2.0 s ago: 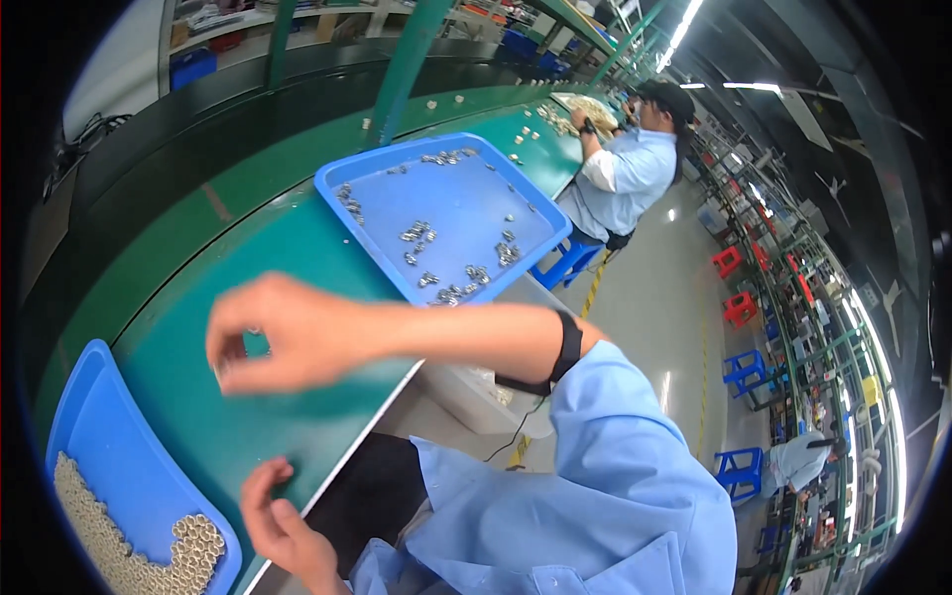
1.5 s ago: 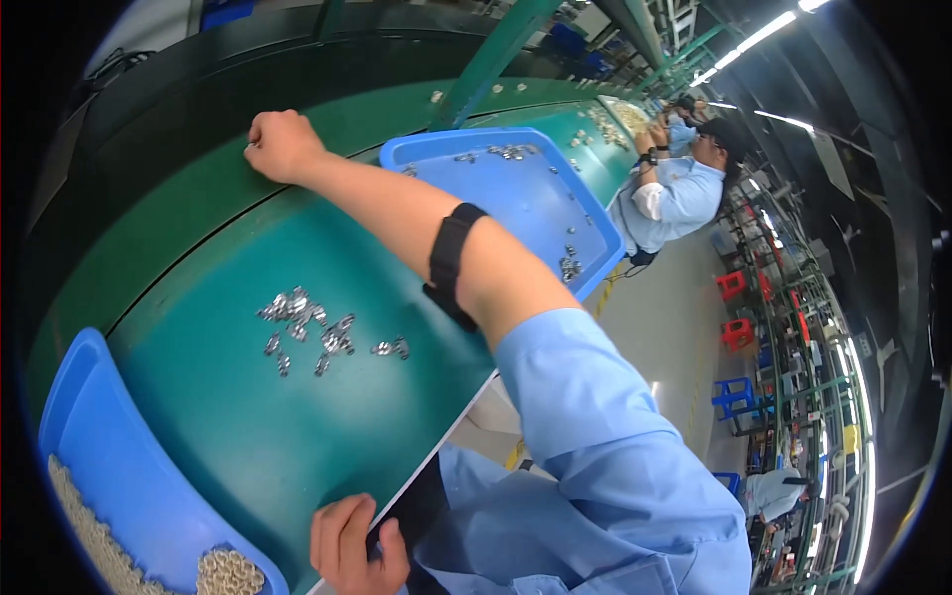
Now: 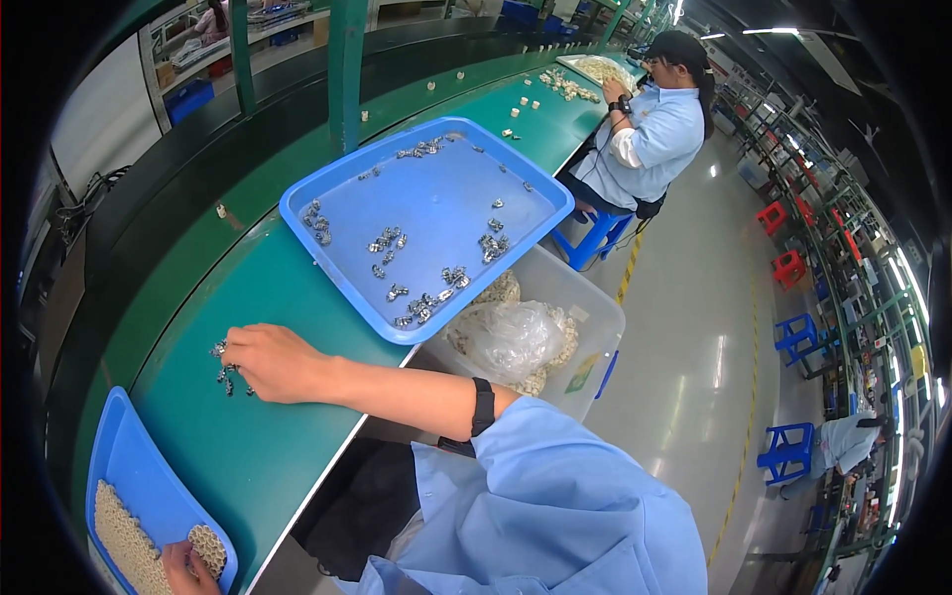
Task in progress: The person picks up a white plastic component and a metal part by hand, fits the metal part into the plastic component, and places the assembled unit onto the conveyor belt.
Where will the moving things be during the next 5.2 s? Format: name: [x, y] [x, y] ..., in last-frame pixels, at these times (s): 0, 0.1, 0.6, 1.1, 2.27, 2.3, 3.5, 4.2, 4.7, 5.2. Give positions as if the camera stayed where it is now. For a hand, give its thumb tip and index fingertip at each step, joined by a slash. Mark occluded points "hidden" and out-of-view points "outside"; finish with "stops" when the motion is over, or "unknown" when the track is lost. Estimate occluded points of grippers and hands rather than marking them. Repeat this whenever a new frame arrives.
white plastic component: hidden hidden hidden [180, 539] [246, 523] [250, 521] [250, 499] [219, 304] [226, 224] [226, 224]
small metal part: hidden hidden hidden [258, 365] [243, 504] [246, 505] hidden hidden hidden hidden
left hand: [188, 551]/[186, 546] [189, 555]/[187, 552] [192, 559]/[182, 550] [175, 542]/[173, 541] [251, 529]/[212, 513] [254, 529]/[215, 513] [278, 507]/[237, 487] [315, 478]/[290, 462] [310, 513]/[288, 499] [177, 565]/[166, 558]
right hand: [247, 370]/[240, 371] [243, 371]/[238, 372] [252, 372]/[243, 369] [252, 371]/[244, 368] [252, 509]/[230, 492] [255, 512]/[233, 495] [268, 506]/[248, 492] [224, 232]/[223, 225] [279, 315]/[274, 299] [318, 348]/[309, 340]

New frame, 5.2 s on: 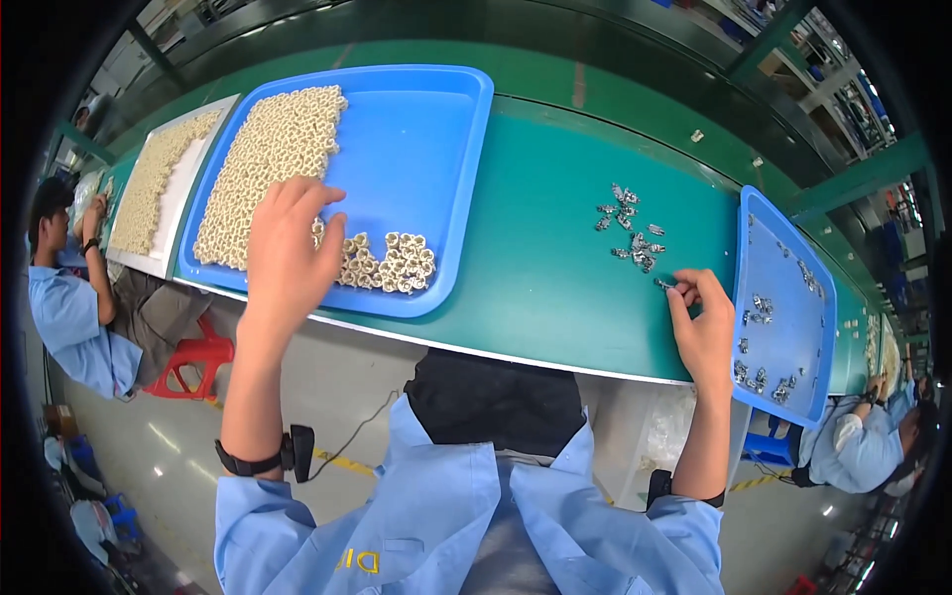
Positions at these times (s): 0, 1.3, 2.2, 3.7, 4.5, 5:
white plastic component: hidden [431, 216] [646, 307] [641, 313] [736, 174] [744, 145]
small metal part: [665, 284] [662, 286] [607, 333] [577, 339] [689, 238] [686, 226]
left hand: [339, 219]/[340, 202] [387, 210]/[399, 197] [556, 333]/[570, 298] [569, 348]/[578, 331] [634, 244]/[667, 197] [631, 231]/[656, 193]
right hand: [677, 297]/[680, 285] [668, 306]/[666, 291] [595, 350]/[620, 330] [568, 351]/[588, 346] [684, 251]/[689, 211] [694, 239]/[704, 218]

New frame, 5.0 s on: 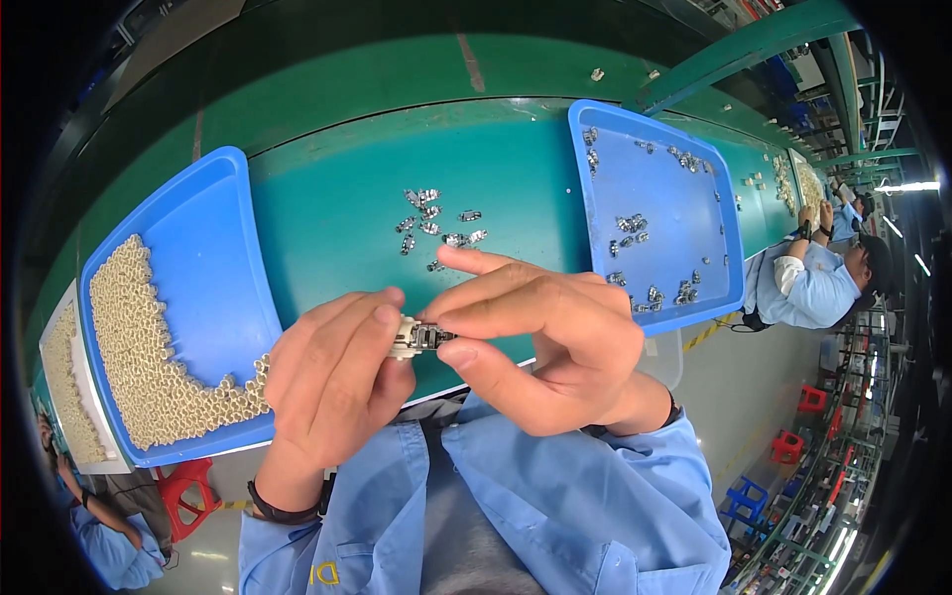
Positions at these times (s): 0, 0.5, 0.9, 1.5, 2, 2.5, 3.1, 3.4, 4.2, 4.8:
white plastic component: [403, 338] [408, 364] [426, 337] [486, 150] [516, 72] stops
small metal part: [430, 338] [437, 354] [411, 330] hidden hidden hidden hidden hidden hidden hidden
white plastic component: hidden hidden hidden hidden hidden hidden [159, 369] [165, 365] [293, 375] [326, 382]
small metal part: hidden hidden hidden hidden hidden [478, 212] [432, 231] [410, 243] [342, 376] [346, 383]
left hand: [394, 332]/[390, 300] [395, 351]/[393, 317] [400, 329]/[393, 297] [318, 320]/[293, 256] [202, 339]/[194, 308] [175, 357]/[163, 348] [170, 355]/[161, 357] [168, 358]/[159, 353] [311, 386]/[297, 354] [333, 392]/[327, 354]
right hand: [451, 336]/[449, 320] [456, 358]/[455, 341] [432, 332]/[428, 303] [548, 70]/[548, 63] [516, 167]/[509, 142] [480, 222]/[487, 216] [445, 242]/[442, 228] [425, 254]/[420, 237] [361, 376]/[351, 368] [366, 390]/[349, 380]

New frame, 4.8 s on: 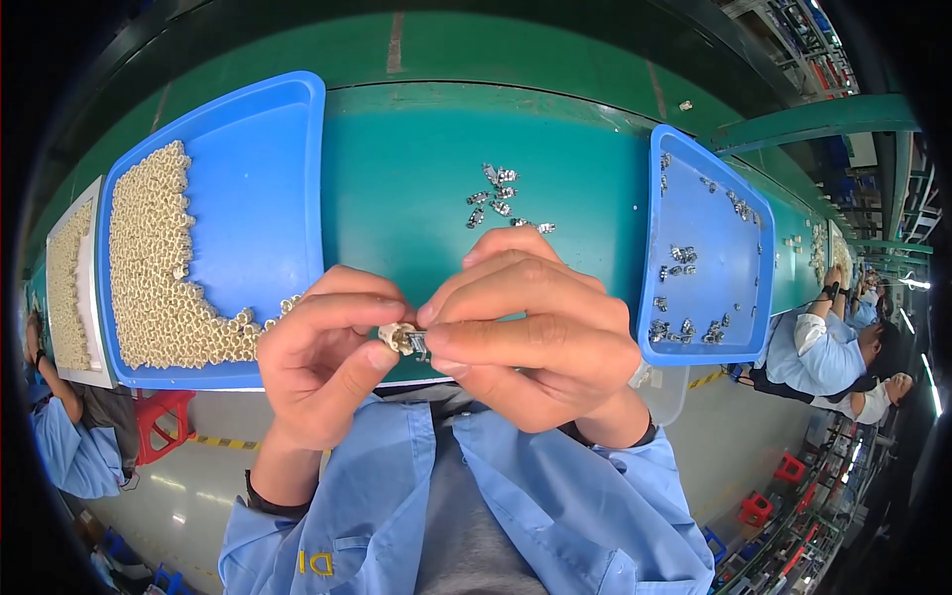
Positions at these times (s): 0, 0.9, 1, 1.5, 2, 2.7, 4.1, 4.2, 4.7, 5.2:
white plastic component: [397, 338] [462, 353] [505, 283] [621, 92] [643, 100] [671, 110] stops
white plastic component: hidden hidden hidden hidden hidden hidden hidden hidden [195, 336] [240, 362]
small metal part: hidden hidden hidden hidden hidden [507, 176] [460, 262] [462, 263] [486, 258] [490, 253]
left hand: [385, 351]/[394, 308] [392, 359]/[398, 312] [353, 347]/[350, 295] [364, 248]/[385, 219] [313, 299]/[326, 283] [222, 297]/[219, 286] [197, 241]/[186, 246] [197, 241]/[185, 245] [254, 293]/[237, 284] [302, 308]/[287, 291]
right hand: [436, 355]/[432, 341] [449, 360]/[453, 349] [416, 360]/[417, 344] [579, 100]/[576, 85] [645, 90]/[652, 85] [513, 185]/[516, 165] [480, 274]/[473, 264] [475, 276]/[471, 264] [492, 268]/[488, 256] [502, 258]/[493, 247]

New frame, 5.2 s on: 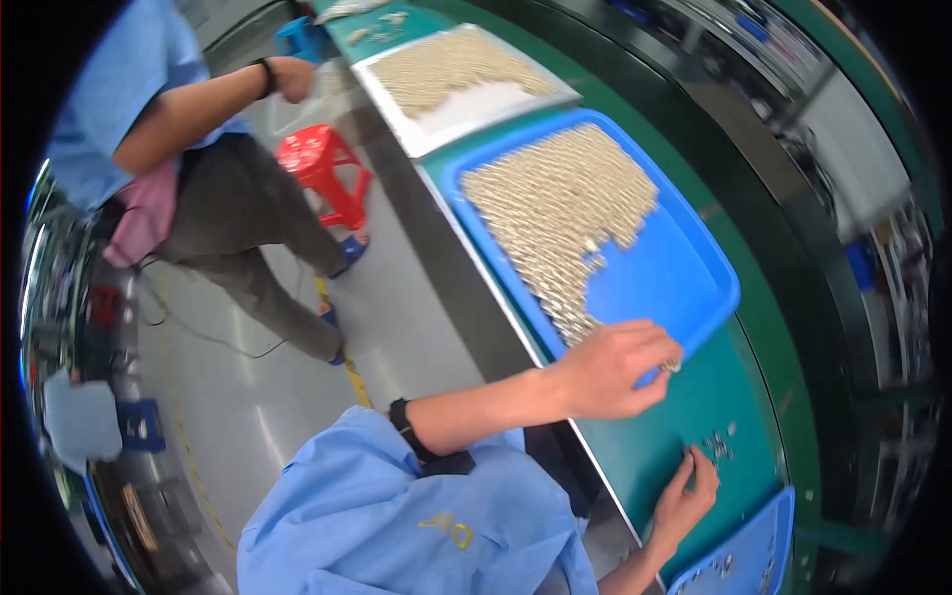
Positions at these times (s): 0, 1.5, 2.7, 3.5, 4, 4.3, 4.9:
white plastic component: [671, 363] [802, 458] [813, 462] [825, 455] stops
small metal part: [689, 451] [699, 476] hidden hidden hidden hidden hidden
white plastic component: hidden hidden hidden [616, 236] [615, 238] [614, 239] [739, 432]
small metal part: hidden hidden hidden [705, 461] [703, 437] [693, 441] [694, 456]
left hand: [658, 372]/[670, 359] [675, 454]/[712, 449] [647, 407]/[677, 387] [589, 238]/[593, 222] [597, 228]/[597, 215] [598, 228]/[601, 217] [656, 432]/[681, 419]
right hand: [691, 459]/[693, 449] [687, 479]/[717, 481] [803, 467]/[812, 459] [709, 467]/[719, 461] [702, 447]/[710, 441] [695, 448]/[701, 441] [685, 468]/[709, 462]

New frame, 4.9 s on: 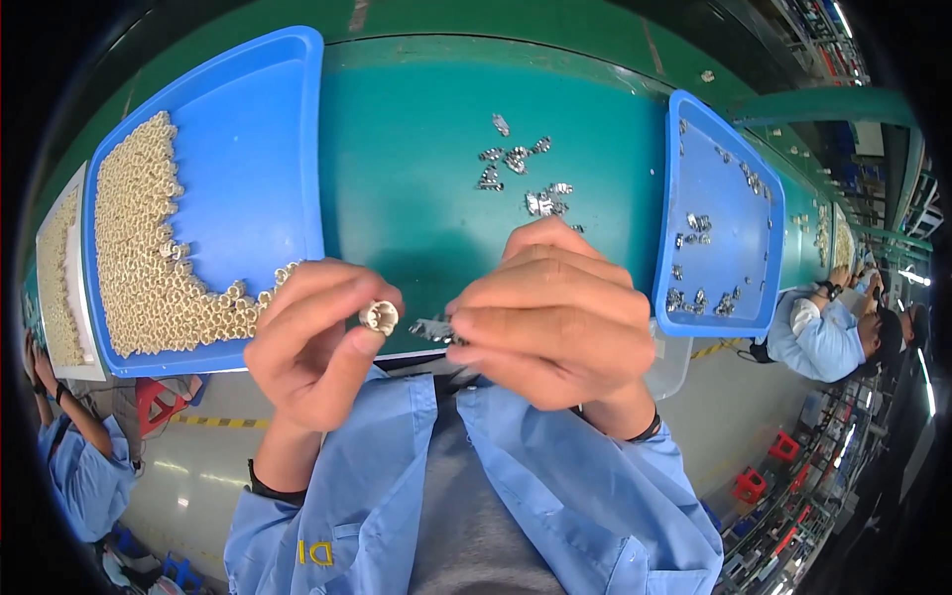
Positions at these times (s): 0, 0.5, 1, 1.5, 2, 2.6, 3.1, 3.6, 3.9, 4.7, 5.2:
white plastic component: [381, 315] [422, 341] [444, 345] [453, 361] [477, 299] [691, 61] [712, 71] stops
small metal part: [433, 329] [445, 351] [458, 353] [460, 361] [433, 295] hidden hidden hidden hidden hidden hidden
white plastic component: hidden hidden hidden hidden hidden hidden hidden [172, 254] [181, 257] [435, 291] [418, 308]
small metal part: hidden hidden hidden hidden hidden hidden hidden [577, 177] [568, 185] [477, 283] [459, 322]
left hand: [376, 331]/[373, 292] [395, 355]/[404, 307] [416, 361]/[431, 317] [424, 368]/[439, 325] [400, 307]/[408, 266] [360, 278]/[375, 242] [308, 260]/[322, 233] [182, 243]/[169, 236] [189, 252]/[173, 249] [427, 287]/[429, 262] [418, 300]/[411, 299]
right hand: [448, 343]/[462, 316] [475, 349]/[468, 352] [483, 370]/[480, 359] [467, 361]/[476, 373] [444, 311]/[436, 274] [686, 64]/[682, 54] [629, 142]/[623, 121] [584, 191]/[589, 185] [578, 200]/[584, 195] [500, 287]/[511, 274] [488, 317]/[503, 316]

